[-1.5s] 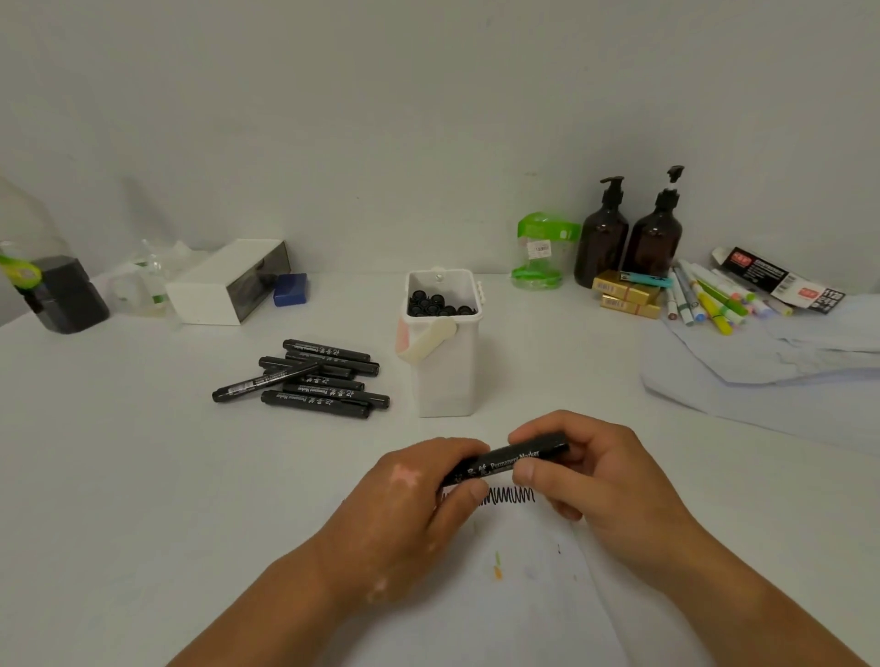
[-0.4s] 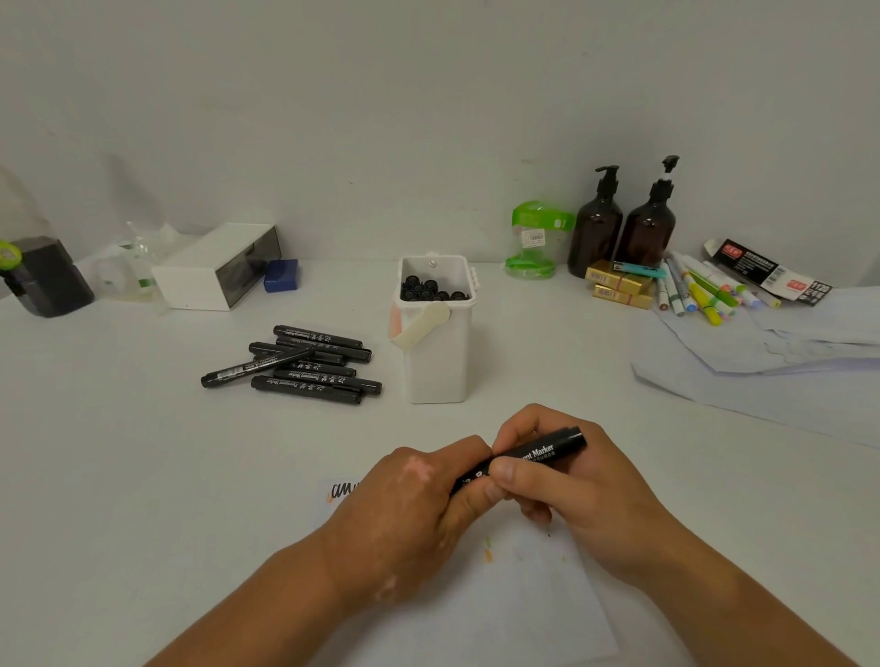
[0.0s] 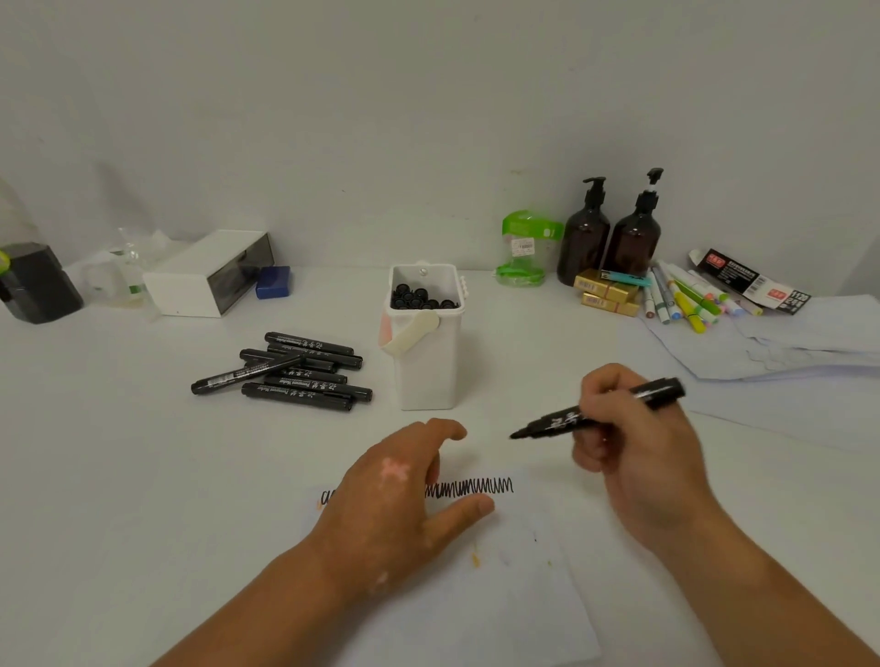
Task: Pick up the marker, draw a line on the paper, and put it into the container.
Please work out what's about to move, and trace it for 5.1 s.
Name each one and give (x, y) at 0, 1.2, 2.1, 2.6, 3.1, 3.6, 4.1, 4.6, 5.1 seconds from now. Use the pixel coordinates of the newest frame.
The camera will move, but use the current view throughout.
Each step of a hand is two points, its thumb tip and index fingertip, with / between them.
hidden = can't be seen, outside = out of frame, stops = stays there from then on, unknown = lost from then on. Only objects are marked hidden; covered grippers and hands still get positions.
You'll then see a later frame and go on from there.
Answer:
black permanent marker: (600, 410) (579, 452) (619, 417) (542, 414) (507, 436) (485, 438) (487, 446) (492, 441) (459, 429)
left hand: (496, 506)/(475, 433) (497, 528)/(482, 462) (432, 463)/(466, 424) (445, 459)/(443, 426) (454, 463)/(459, 441) (432, 427)/(451, 433) (425, 417)/(436, 459) (430, 409)/(419, 463) (439, 443)/(437, 410)
right hand: (577, 410)/(579, 416) (533, 476)/(533, 464) (560, 426)/(581, 431) (535, 409)/(532, 421) (517, 429)/(521, 430) (498, 444)/(501, 434) (490, 449)/(503, 446) (497, 446)/(514, 443) (491, 451)/(482, 433)

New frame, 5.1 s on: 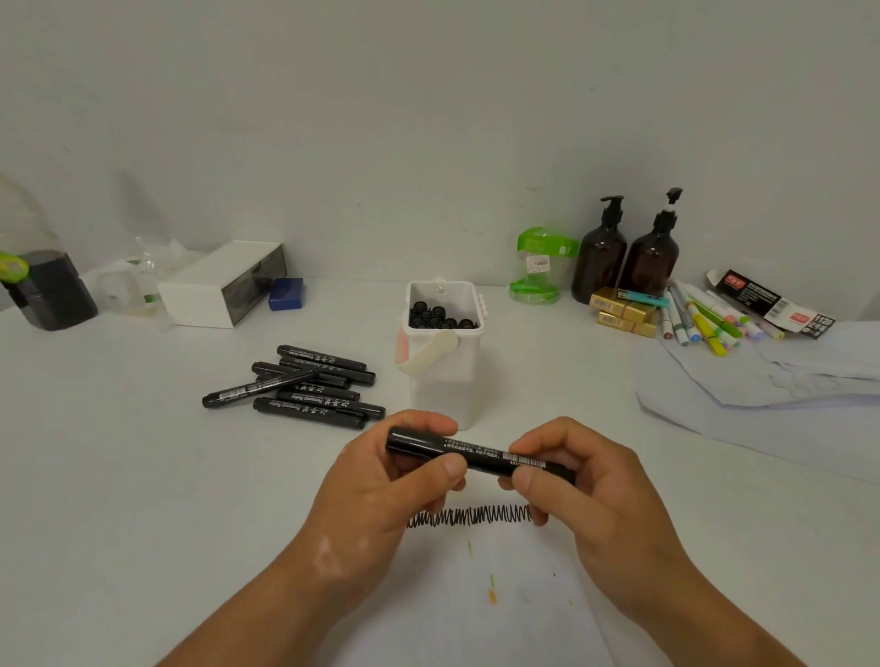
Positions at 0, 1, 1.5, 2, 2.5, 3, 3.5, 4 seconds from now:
black permanent marker: (481, 458) (556, 434) (532, 223) (457, 294) (448, 314) hidden hidden hidden
left hand: (461, 473)/(457, 435) (447, 457)/(454, 472) (399, 420)/(402, 431) (403, 420)/(405, 429) (404, 420)/(407, 429) (400, 419)/(403, 430) (407, 440)/(411, 448) (296, 424)/(313, 396)
right hand: (517, 484)/(506, 462) (608, 420)/(596, 417) (560, 181)/(559, 184) (451, 262)/(450, 262) (462, 299)/(459, 321) (499, 257)/(475, 253) (510, 478)/(504, 470) (502, 486)/(502, 477)

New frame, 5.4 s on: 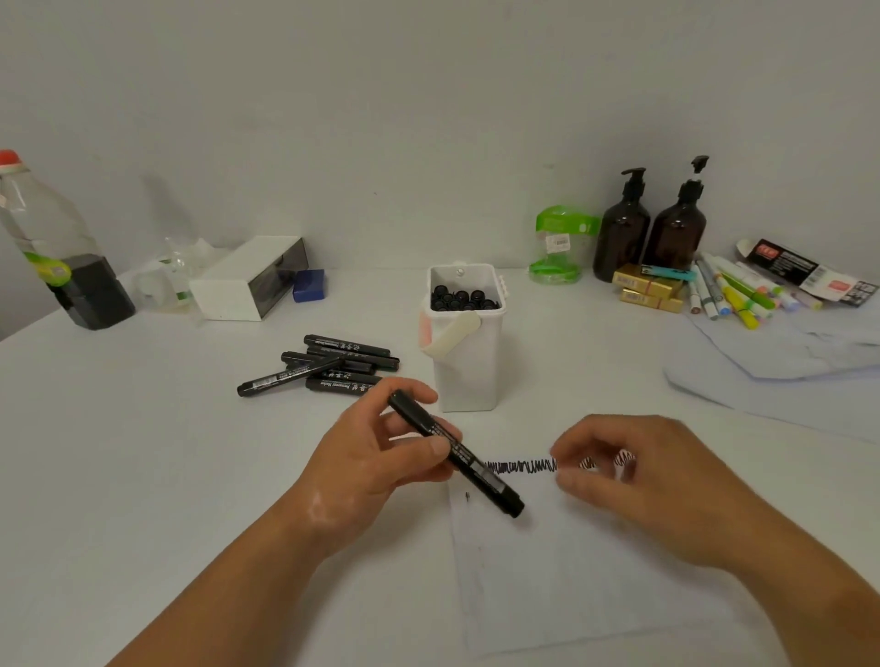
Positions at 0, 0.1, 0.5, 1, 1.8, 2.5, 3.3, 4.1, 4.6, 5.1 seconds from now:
black permanent marker: (455, 452) (461, 449) (511, 462) (530, 456) (547, 449) (524, 460) (530, 455) (574, 422) (558, 418) (500, 455)
white paper sheet with scribbles: (577, 547) (553, 546) stops
left hand: (446, 448)/(437, 405) (457, 456)/(443, 421) (487, 475)/(494, 441) (514, 471)/(499, 487) (483, 523)/(472, 460) (481, 522)/(470, 459) (480, 525)/(468, 461) (427, 444)/(436, 413) (439, 437)/(465, 429) (439, 429)/(436, 453)
right hand: (555, 483)/(552, 460) (518, 497)/(505, 450) (502, 475)/(503, 450) (501, 468)/(502, 462) (496, 463)/(497, 458) (479, 476)/(478, 467) (491, 468)/(491, 463) (571, 407)/(557, 420) (569, 406)/(555, 411) (514, 462)/(502, 443)

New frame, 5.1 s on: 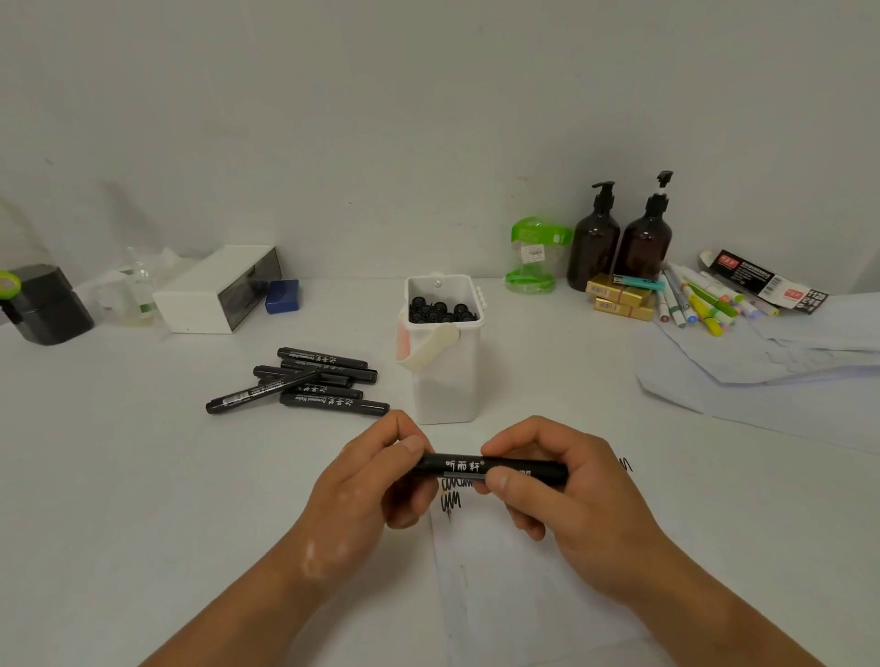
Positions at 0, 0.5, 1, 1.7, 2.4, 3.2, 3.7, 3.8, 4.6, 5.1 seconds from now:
black permanent marker: (481, 469) (484, 474) (465, 446) (473, 478) (541, 206) (451, 299) hidden hidden hidden hidden
black permanent marker: (334, 403) (334, 403) (334, 403) (334, 403) (334, 403) (334, 403) (334, 403) (334, 403) (337, 402) (337, 433)
left hand: (419, 444)/(417, 469) (419, 436)/(413, 477) (429, 463)/(427, 437) (464, 484)/(479, 477) (396, 425)/(402, 434) (394, 427)/(400, 432) (389, 424)/(395, 431) (385, 422)/(390, 427) (351, 417)/(366, 386) (384, 424)/(400, 418)
right hand: (496, 477)/(484, 458) (470, 489)/(486, 470) (498, 471)/(494, 462) (485, 473)/(475, 455) (571, 169)/(569, 169) (454, 283)/(445, 295) (458, 252)/(443, 271) (476, 233)/(452, 246) (516, 459)/(501, 459) (524, 458)/(512, 457)

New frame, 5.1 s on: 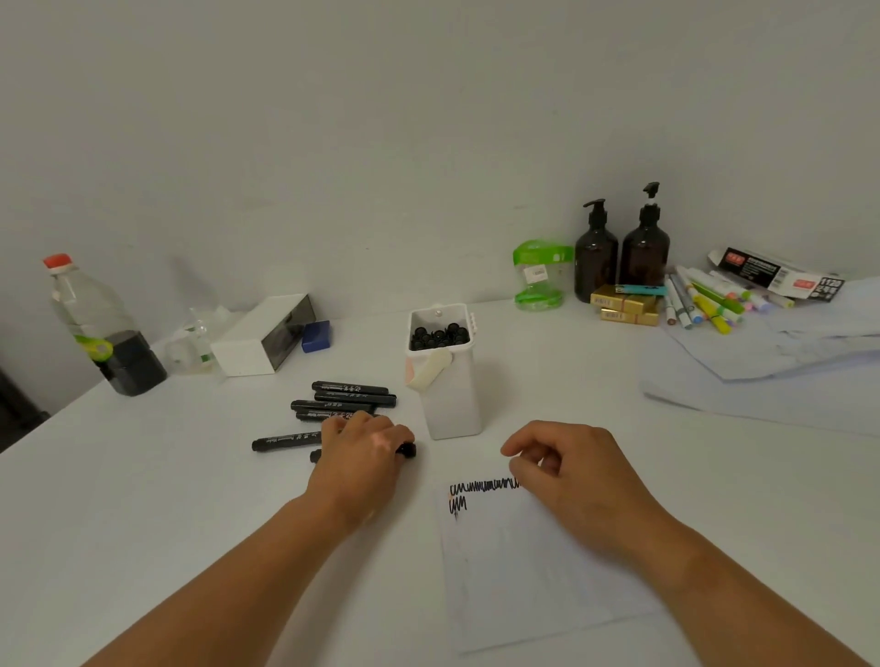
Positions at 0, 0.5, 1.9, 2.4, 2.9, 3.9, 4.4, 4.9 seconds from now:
black permanent marker: (363, 452) (413, 457) (493, 464) (511, 461) (523, 469) (525, 472) (537, 458) (539, 430)
left hand: (400, 441)/(414, 435) (401, 414)/(407, 397) (472, 480)/(473, 495) (491, 494)/(484, 463) (483, 537)/(470, 474) (481, 535)/(468, 472) (478, 530)/(460, 454) (428, 477)/(414, 426)
right hand: (516, 461)/(504, 461) (494, 476)/(485, 470) (461, 474)/(464, 474) (480, 465)/(487, 465) (484, 482)/(484, 483) (486, 486)/(487, 483) (494, 471)/(500, 473) (516, 429)/(505, 425)

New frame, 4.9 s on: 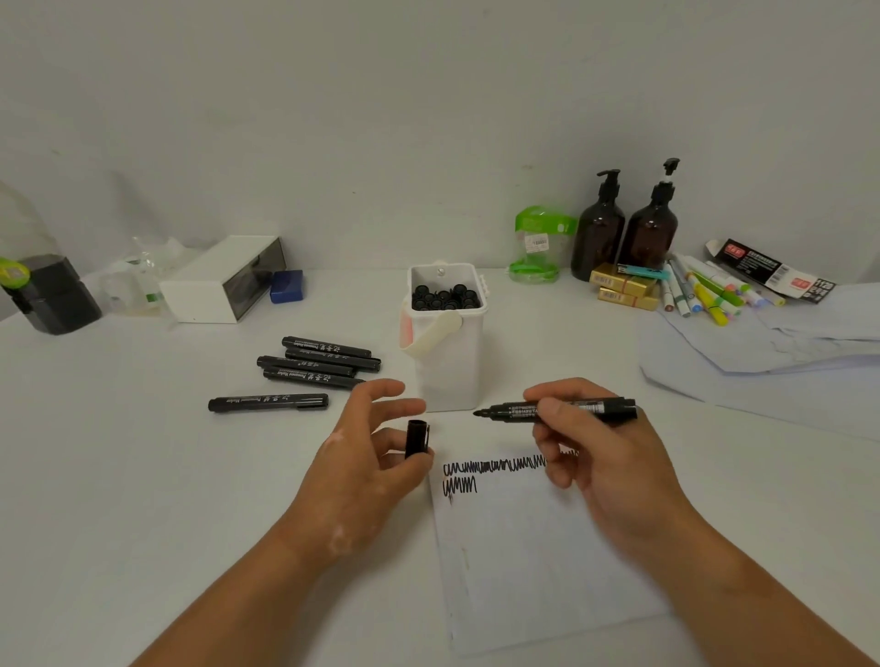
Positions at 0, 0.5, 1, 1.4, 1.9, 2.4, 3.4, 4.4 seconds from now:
black permanent marker: (555, 411) (540, 415) (480, 448) (491, 447) (492, 448) (465, 432) (484, 436) (460, 233)
left hand: (424, 454)/(413, 396) (439, 455)/(457, 428) (438, 447)/(446, 448) (457, 475)/(448, 458) (455, 478)/(448, 464) (442, 444)/(441, 420) (452, 449)/(456, 472) (382, 401)/(387, 418)
right hand: (538, 409)/(523, 404) (547, 403)/(542, 416) (497, 449)/(493, 441) (493, 457)/(505, 444) (492, 456)/(504, 445) (482, 451)/(475, 428) (520, 413)/(518, 415) (459, 197)/(459, 197)

